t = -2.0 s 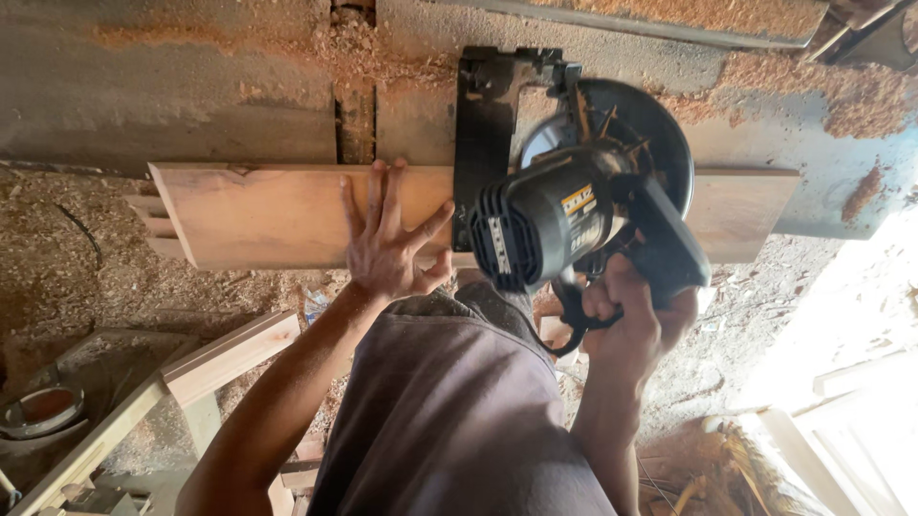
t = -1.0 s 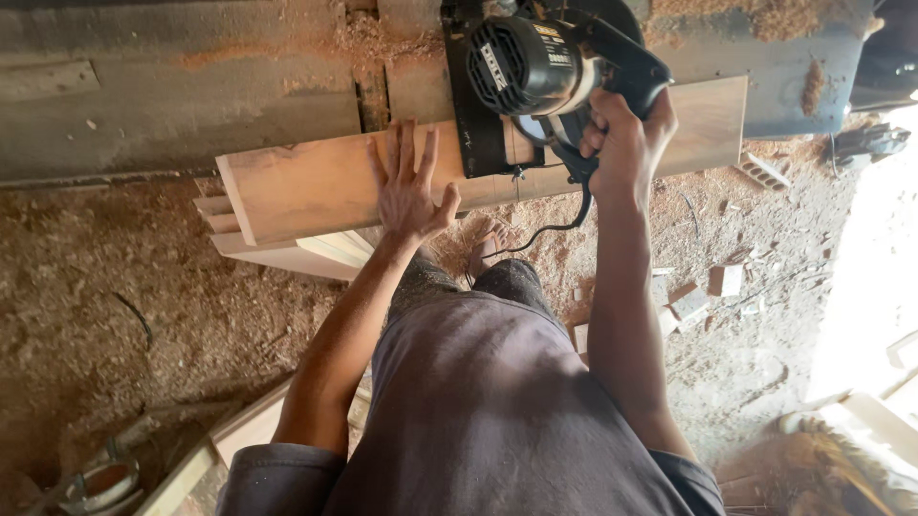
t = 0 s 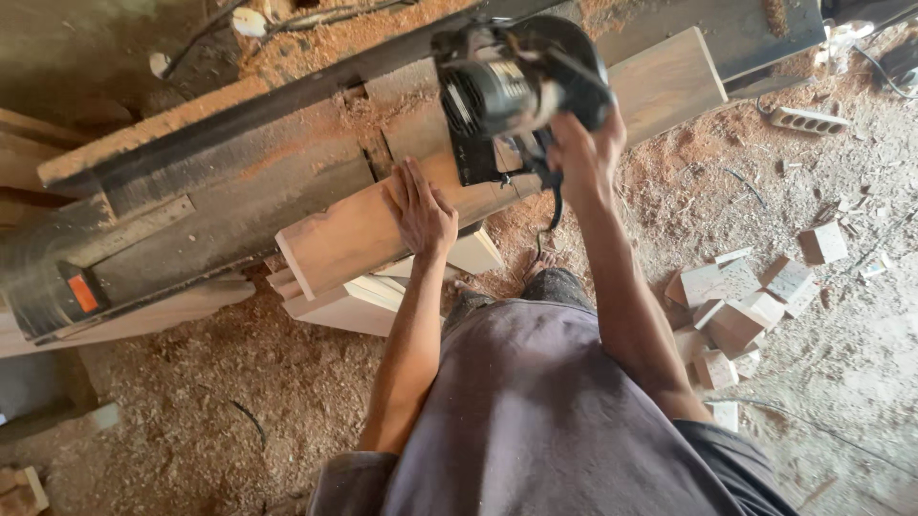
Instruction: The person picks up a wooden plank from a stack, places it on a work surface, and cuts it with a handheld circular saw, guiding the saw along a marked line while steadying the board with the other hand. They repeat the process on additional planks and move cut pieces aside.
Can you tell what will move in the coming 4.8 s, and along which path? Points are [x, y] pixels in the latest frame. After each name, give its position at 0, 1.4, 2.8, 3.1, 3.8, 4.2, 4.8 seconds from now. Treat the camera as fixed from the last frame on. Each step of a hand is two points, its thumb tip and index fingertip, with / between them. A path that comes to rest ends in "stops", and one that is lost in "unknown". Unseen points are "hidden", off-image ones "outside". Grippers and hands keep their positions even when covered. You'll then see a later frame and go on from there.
black handheld circular saw: [516, 93] [725, 301] [704, 293] [700, 290] [545, 268] [510, 259] [505, 248]
wooden plank with dark grain: [502, 161] [387, 113] [449, 213] [450, 213] [449, 200] [443, 193] [439, 190]
left hand: [435, 181]/[406, 148] [417, 231]/[398, 111] [442, 231]/[443, 240] [451, 268]/[417, 233] [429, 239]/[389, 192] [416, 229]/[402, 197] [418, 227]/[412, 199]
right hand: [557, 116]/[575, 94] [698, 330]/[721, 293] [701, 315]/[723, 283] [695, 312]/[714, 279] [593, 309]/[592, 303] [558, 297]/[558, 294] [549, 282]/[552, 268]

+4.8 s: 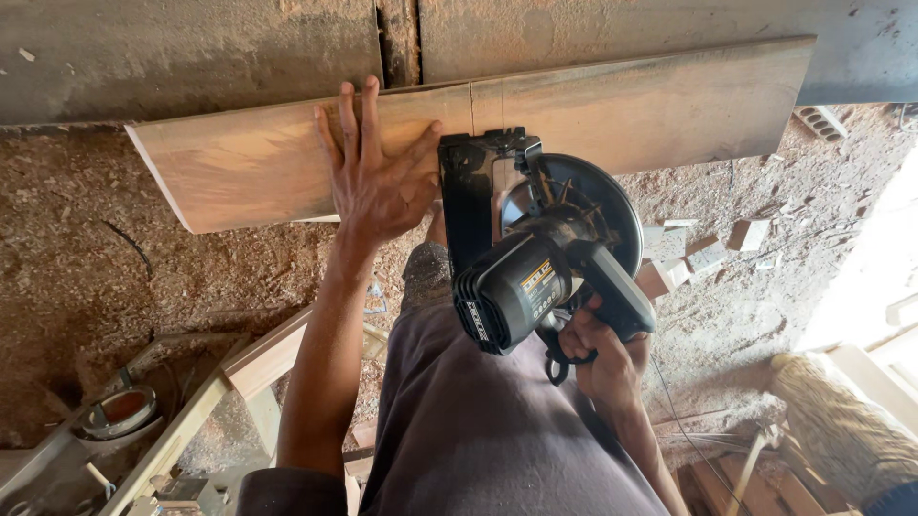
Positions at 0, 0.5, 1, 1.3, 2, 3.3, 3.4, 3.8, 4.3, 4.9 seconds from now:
black handheld circular saw: [545, 251] [546, 248] [547, 244] [549, 239] [553, 223] [554, 192] [555, 188] [556, 176] [559, 161] [559, 140]
right hand: [586, 320]/[596, 305] [588, 316]/[595, 293] [590, 318]/[595, 288] [591, 312]/[598, 292] [596, 295]/[604, 275] [606, 258]/[612, 241] [606, 253]/[613, 240] [609, 240]/[617, 229] [611, 226]/[619, 214] [610, 215]/[633, 174]

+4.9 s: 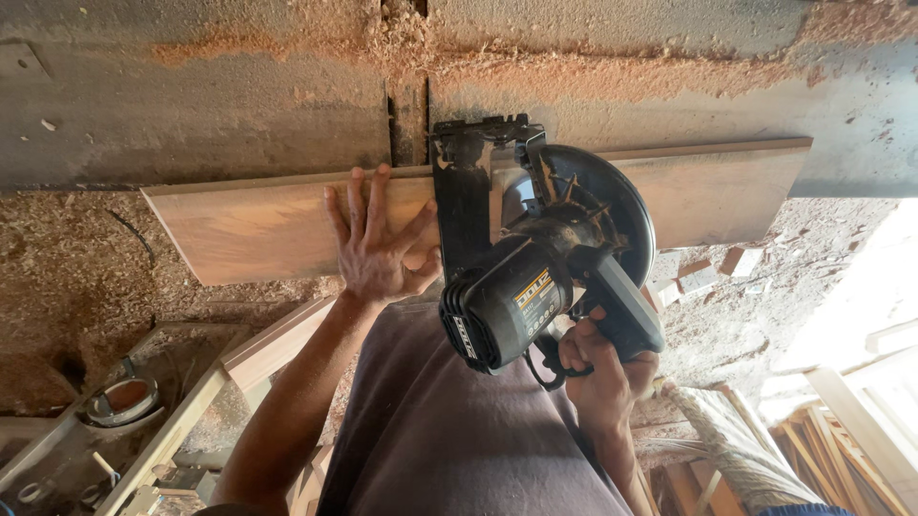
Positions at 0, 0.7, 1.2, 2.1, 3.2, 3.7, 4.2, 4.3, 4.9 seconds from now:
black handheld circular saw: [545, 255] [546, 246] [545, 240] [557, 159] [584, 454] [574, 476] [577, 494] [587, 506] outside
wooden plank with dark grain: [488, 209] [487, 212] [489, 213] [500, 208] [489, 212] [489, 212] [489, 212] [489, 212] [522, 204]
left hand: [441, 248]/[432, 204] [441, 248]/[433, 203] [439, 243]/[433, 202] [430, 246]/[433, 207] [523, 445]/[556, 429] [547, 486]/[590, 477] [543, 492]/[589, 501] [551, 485]/[592, 504] [396, 281]/[449, 210]
right hand: [585, 332]/[609, 298] [590, 317]/[607, 292] [589, 316]/[601, 298] [600, 220]/[634, 204] [541, 475]/[553, 460] [534, 503]/[526, 485] outside/[529, 486] outside/[536, 489] outside

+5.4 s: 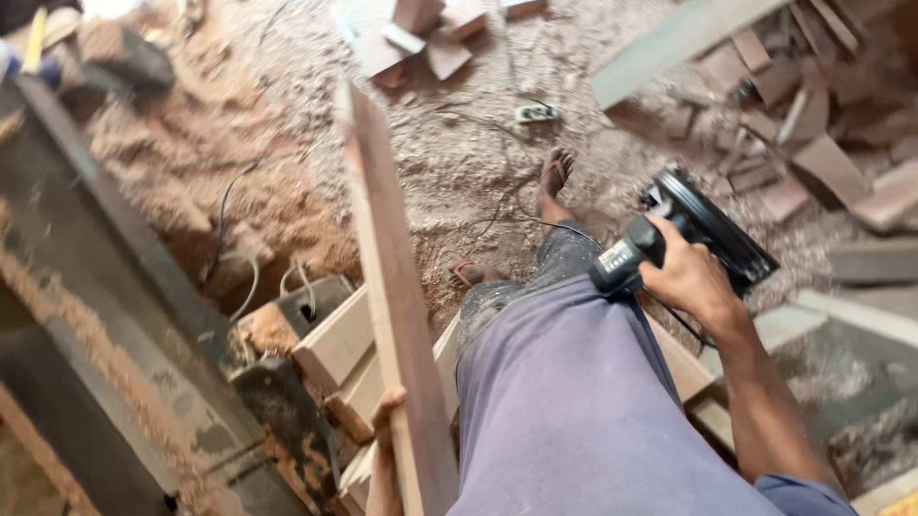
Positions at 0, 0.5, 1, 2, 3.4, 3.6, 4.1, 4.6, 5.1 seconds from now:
black handheld circular saw: [681, 247] [790, 287] [850, 280] [818, 330] [443, 221] [414, 207] [426, 120] [450, 122] [435, 128]
wooden plank with dark grain: [399, 308] [533, 234] [680, 100] outside hidden hidden hidden hidden hidden
pair of pale wooden planks: [428, 405] [428, 405] [428, 405] [428, 405] [428, 405] [429, 392] [448, 400] [506, 400] [486, 319]
left hand: [405, 392]/[420, 360] [552, 203]/[567, 217] [706, 41]/[719, 76] outside [410, 491]/outside [373, 441]/[357, 434] [399, 406]/[389, 411] [476, 394]/[459, 406] [508, 388]/[489, 393]
right hand: [644, 264]/[655, 214] [751, 298]/[767, 259] [823, 283]/[838, 262] [800, 330]/[822, 320] [520, 258]/[460, 256] [492, 233]/[434, 242] [485, 165]/[437, 152] [499, 167]/[451, 148] [465, 145]/[422, 129]

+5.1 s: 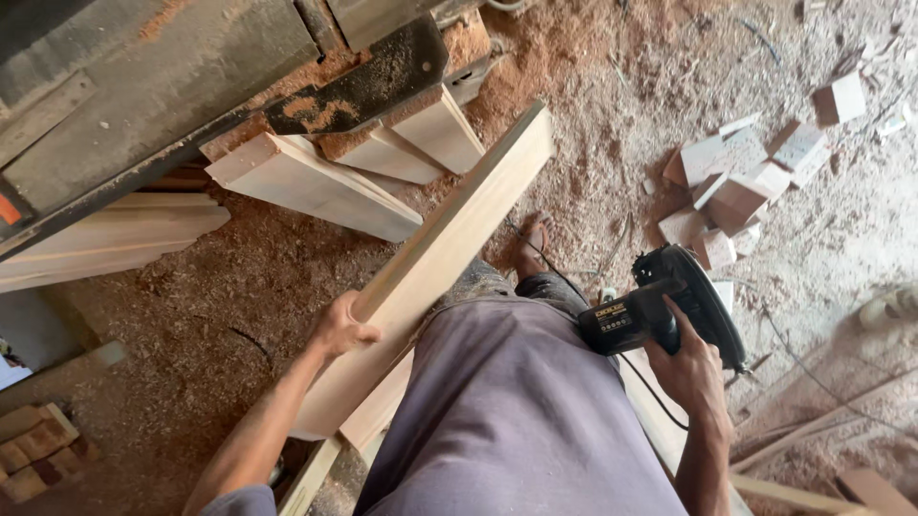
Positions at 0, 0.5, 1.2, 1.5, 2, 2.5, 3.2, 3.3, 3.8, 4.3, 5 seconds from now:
black handheld circular saw: [667, 311] [700, 300] [631, 257] [609, 211] [628, 63] [510, 43] [485, 53] [487, 51] [489, 48] [482, 39] [478, 28]
pair of pale wooden planks: [423, 272] [496, 120] outside outside [405, 2] [408, 9] [396, 4] stops
left hand: [381, 334]/[369, 306] [418, 244]/[423, 206] [284, 18]/[256, 2] [400, 84]/outside [397, 111]/outside [351, 61]/[317, 28] [377, 68]/[345, 29] [375, 67]/[347, 32] [369, 63]/[350, 23] [384, 52]/[355, 26] [384, 56]/[352, 29]
right hand: [647, 339]/[666, 294] [683, 321]/[705, 280] [616, 282]/[649, 242] [593, 238]/[619, 195] [639, 111]/[656, 61] [593, 91]/[586, 76] [562, 82]/[555, 63] [563, 80]/[553, 48] [560, 76]/[559, 52] [551, 61]/[549, 39] [552, 49]/[548, 25]

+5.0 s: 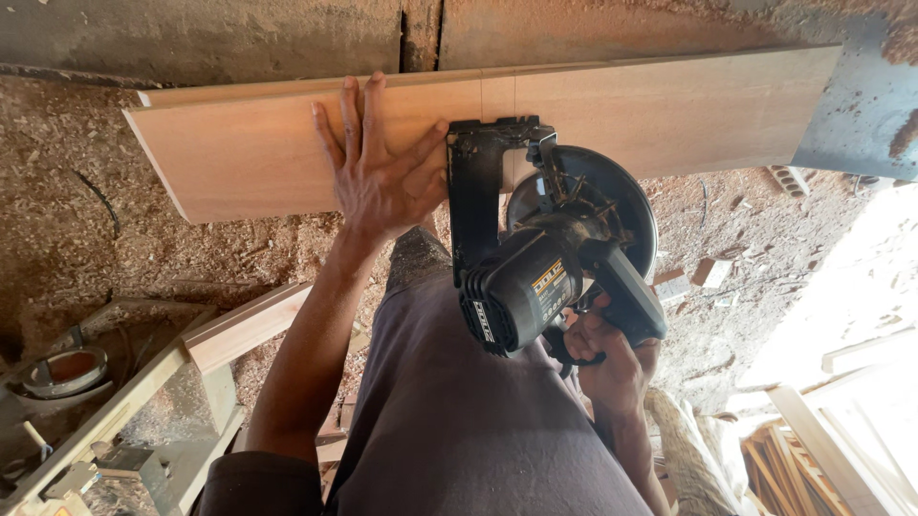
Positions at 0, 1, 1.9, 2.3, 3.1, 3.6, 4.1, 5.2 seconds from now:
black handheld circular saw: [552, 241] [561, 209] [565, 175] [565, 161] [563, 127] [569, 46] [564, 38] [672, 308]
pair of pale wooden planks: [491, 126] [475, 133] [478, 131] [482, 132] [487, 127] [484, 129] [497, 123] [507, 114]
left hand: [455, 174]/[439, 126] [452, 168]/[443, 121] [444, 170]/[443, 124] [441, 174]/[441, 130] [442, 173]/[442, 127] [439, 170]/[441, 121] [436, 160]/[438, 112] [403, 109]/[374, 48]
right hand: [595, 322]/[604, 300] [613, 288]/[620, 268] [621, 256]/[631, 240] [623, 240]/[631, 227] [627, 210]/[641, 168] [640, 132]/[665, 102] [632, 98]/[655, 76] [642, 367]/[698, 348]

